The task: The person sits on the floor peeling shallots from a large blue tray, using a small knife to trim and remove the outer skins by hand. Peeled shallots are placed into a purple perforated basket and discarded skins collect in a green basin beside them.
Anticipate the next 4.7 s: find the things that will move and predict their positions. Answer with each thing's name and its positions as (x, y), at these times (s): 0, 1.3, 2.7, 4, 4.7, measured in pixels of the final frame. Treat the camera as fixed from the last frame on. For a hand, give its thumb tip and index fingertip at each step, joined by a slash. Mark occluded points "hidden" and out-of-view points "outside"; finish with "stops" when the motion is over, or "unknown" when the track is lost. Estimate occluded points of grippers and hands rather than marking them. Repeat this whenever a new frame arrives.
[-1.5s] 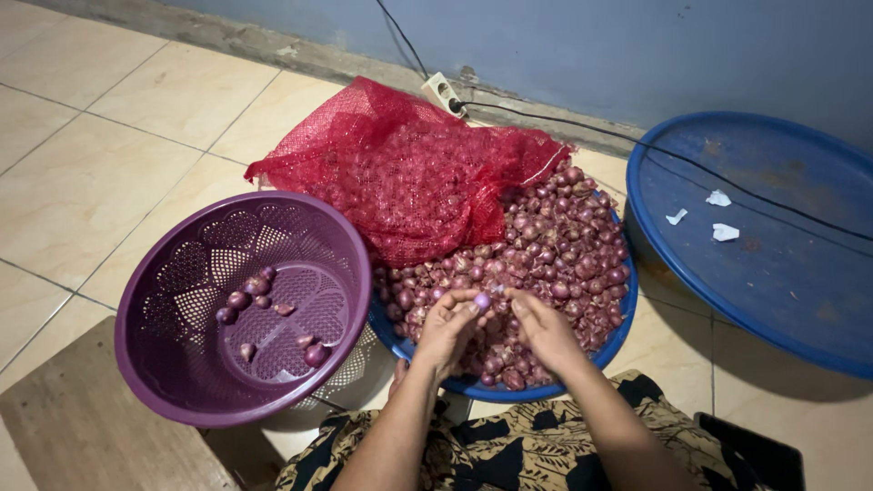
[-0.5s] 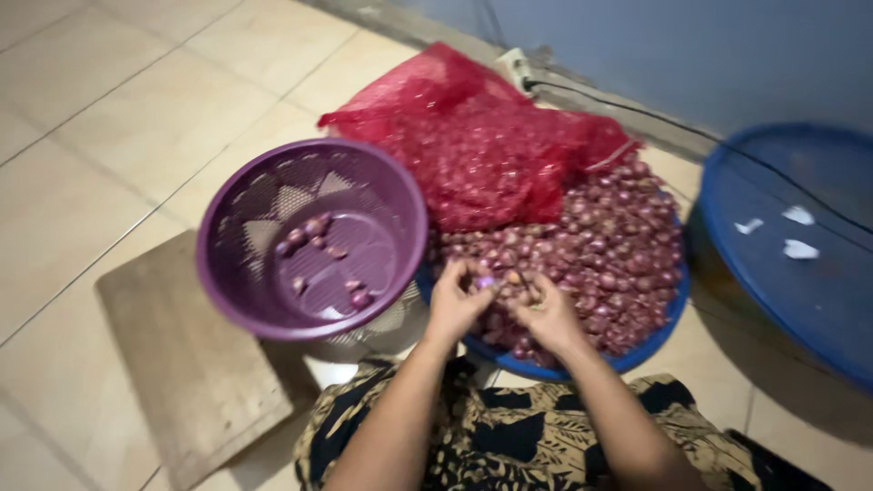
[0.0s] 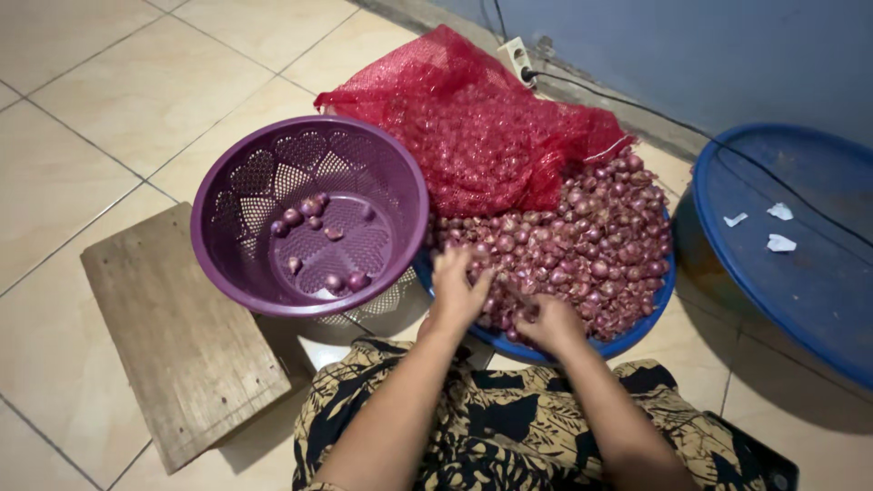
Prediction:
small knife with green handle: (521, 303) (525, 280) stops
left hand: (489, 274)/(484, 256) (508, 276)/(505, 262) (517, 290)/(511, 279) (514, 287)/(510, 261) (511, 289)/(505, 260)
right hand: (509, 317)/(523, 303) (536, 291)/(525, 278) (532, 291)/(529, 282) (536, 292)/(528, 271) (537, 296)/(529, 272)

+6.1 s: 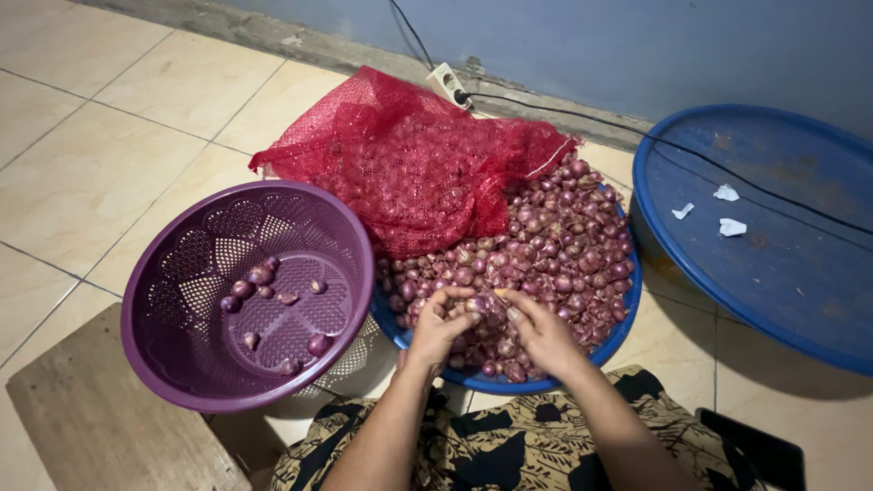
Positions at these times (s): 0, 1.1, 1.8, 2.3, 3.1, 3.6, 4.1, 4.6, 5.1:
small knife with green handle: (502, 306) (501, 306) (494, 308) (485, 314) (496, 307) (509, 309) (493, 313) (499, 314) (528, 315)
dark purple shallot: (477, 306) (477, 307) (479, 307) (473, 305) (482, 306) (487, 311) (483, 311) (482, 311) (406, 314)
left hand: (474, 317)/(470, 295) (470, 309)/(474, 293) (468, 303)/(471, 292) (462, 301)/(463, 295) (471, 304)/(471, 293) (475, 310)/(475, 296) (474, 310)/(467, 300) (480, 317)/(475, 303) (391, 297)/(366, 280)
right hand: (514, 318)/(502, 297) (511, 312)/(498, 292) (504, 317)/(495, 294) (493, 323)/(485, 295) (506, 312)/(496, 288) (513, 312)/(505, 295) (499, 322)/(492, 301) (504, 319)/(493, 299) (512, 320)/(519, 301)

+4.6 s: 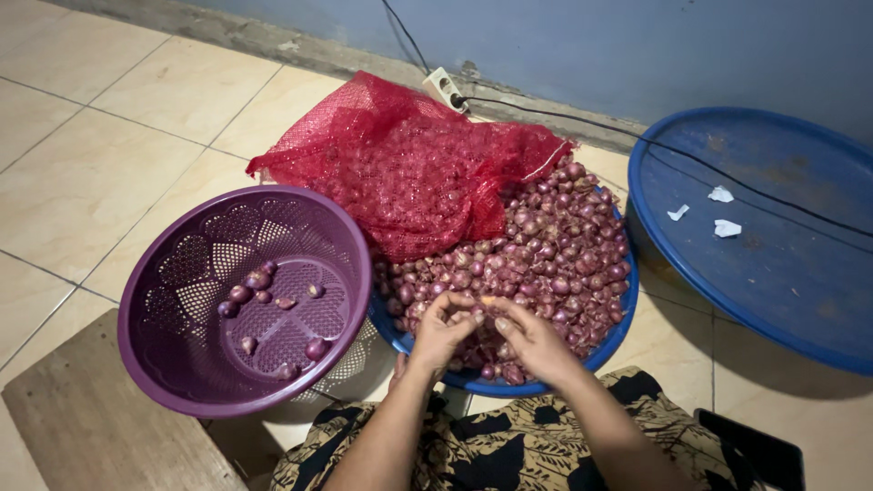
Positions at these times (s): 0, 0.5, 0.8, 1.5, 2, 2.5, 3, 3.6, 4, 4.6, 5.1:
small knife with green handle: (495, 316) (525, 317) (498, 305) (461, 280) (458, 276) (464, 276) (496, 279) (470, 253) (348, 273) (479, 267) (497, 275)
round blue tray with paper scraps: (768, 233) (768, 233) (768, 233) (768, 233) (768, 233) (768, 233) (814, 242) (685, 296) (597, 295) outside outside
dark purple shallot: (479, 314) (403, 317) (355, 320) (232, 325) stops
left hand: (477, 320)/(471, 306) (388, 301)/(362, 284) (464, 317)/(453, 306) (477, 308)/(474, 302) (470, 303)/(465, 295) (477, 302)/(471, 295) (511, 310)/(511, 303) (489, 279)/(489, 268) (390, 283)/(380, 288) (501, 290)/(502, 283) (517, 298)/(520, 296)
right hand: (501, 321)/(490, 301) (509, 322)/(516, 303) (497, 315)/(506, 304) (496, 292)/(496, 263) (490, 333)/(477, 316) (598, 277)/(594, 270) (751, 272)/(709, 269) (658, 394)/(645, 384) (616, 442)/(593, 418) outside (712, 298)/(761, 273)

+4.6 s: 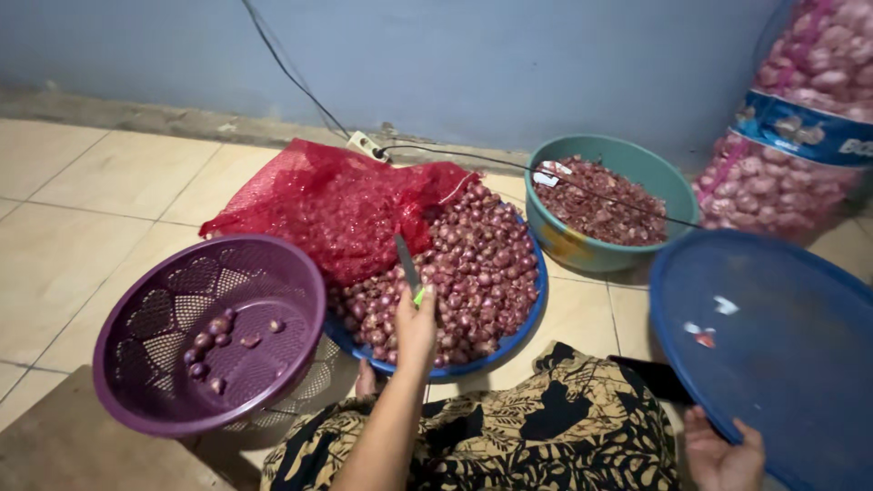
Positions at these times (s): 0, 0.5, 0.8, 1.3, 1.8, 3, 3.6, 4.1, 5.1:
small knife with green handle: (411, 273) (428, 280) (423, 289) (443, 306) (449, 318) (444, 304) (442, 304) (453, 311) (469, 308)
round blue tray with paper scraps: (788, 361) (714, 348) stops
green basin of shallot skins: (610, 205) (610, 205) (605, 202) (611, 227) stops
left hand: (430, 287)/(431, 283) (447, 295)/(449, 294) (442, 301)/(446, 303) (442, 302)/(456, 289) (422, 314)/(426, 313) (437, 310)/(430, 305) (440, 311)/(433, 308) (452, 318)/(444, 314) (447, 316)/(447, 311)
right hand: (744, 401)/(717, 379) (584, 263)/(610, 239) (562, 239)/(571, 226) (453, 331)/(448, 304) (456, 332)/(460, 310) (450, 316)/(448, 294) (453, 311)/(449, 301) (452, 302)/(452, 300) (454, 303)/(453, 300)

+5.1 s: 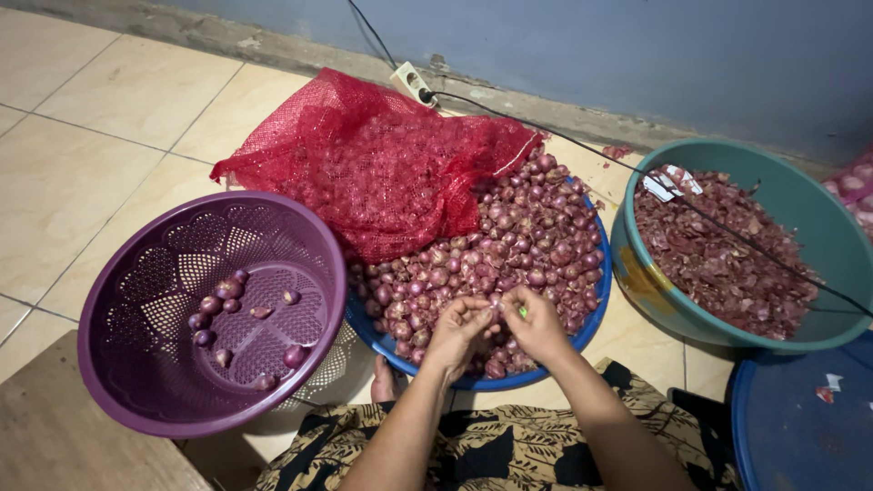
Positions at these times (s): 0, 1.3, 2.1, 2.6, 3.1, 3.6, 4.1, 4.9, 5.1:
small knife with green handle: (516, 310) hidden (497, 304) (480, 299) (468, 297) (476, 298) (493, 300) stops
round pinkish shallot: (494, 306) (476, 300) (361, 326) (212, 360) stops
pink-purple shallot: hidden hidden (475, 300) (462, 295) (458, 296) (466, 298) stops
left hand: (487, 311)/(487, 304) (475, 303)/(470, 292) (365, 279)/(340, 258) (464, 299)/(454, 284) (464, 304)/(452, 288) (472, 305)/(458, 293) (477, 311)/(468, 292) (471, 310)/(467, 288) (470, 312)/(467, 287)
right hand: (498, 300)/(497, 296) (519, 293)/(512, 281) (477, 304)/(466, 283) (485, 311)/(478, 284) (480, 311)/(479, 281) (481, 306)/(481, 289) (496, 304)/(485, 284) (498, 304)/(485, 285) (494, 315)/(483, 285)

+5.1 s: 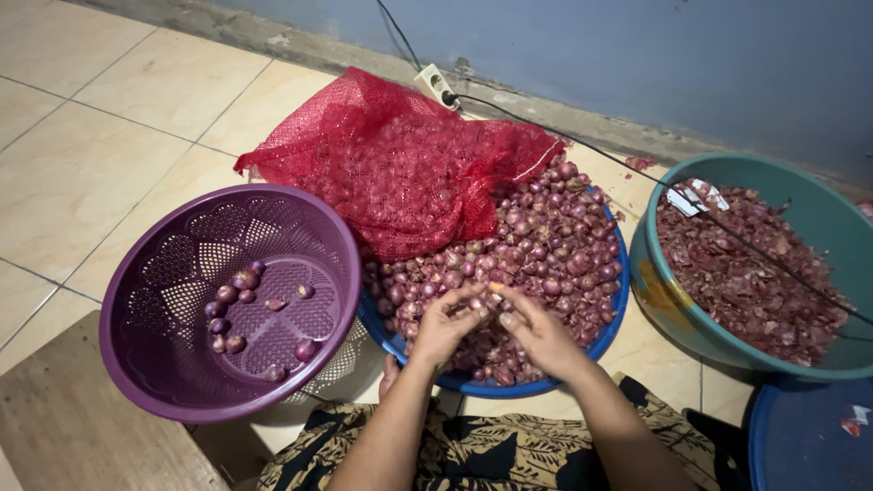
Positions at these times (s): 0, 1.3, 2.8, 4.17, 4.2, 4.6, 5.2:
pink-purple shallot: (482, 301) (473, 295) (479, 294) (461, 301) (455, 299) (264, 319) (264, 319)
left hand: (482, 315)/(480, 290) (469, 297)/(466, 284) (469, 298)/(468, 287) (467, 300)/(452, 288) (466, 300)/(450, 288) (418, 288)/(398, 268) (492, 315)/(491, 302)
right hand: (506, 319)/(497, 289) (503, 313)/(492, 290) (505, 310)/(494, 287) (499, 312)/(501, 305) (497, 316)/(499, 308) (495, 332)/(500, 302) (502, 296)/(496, 296)

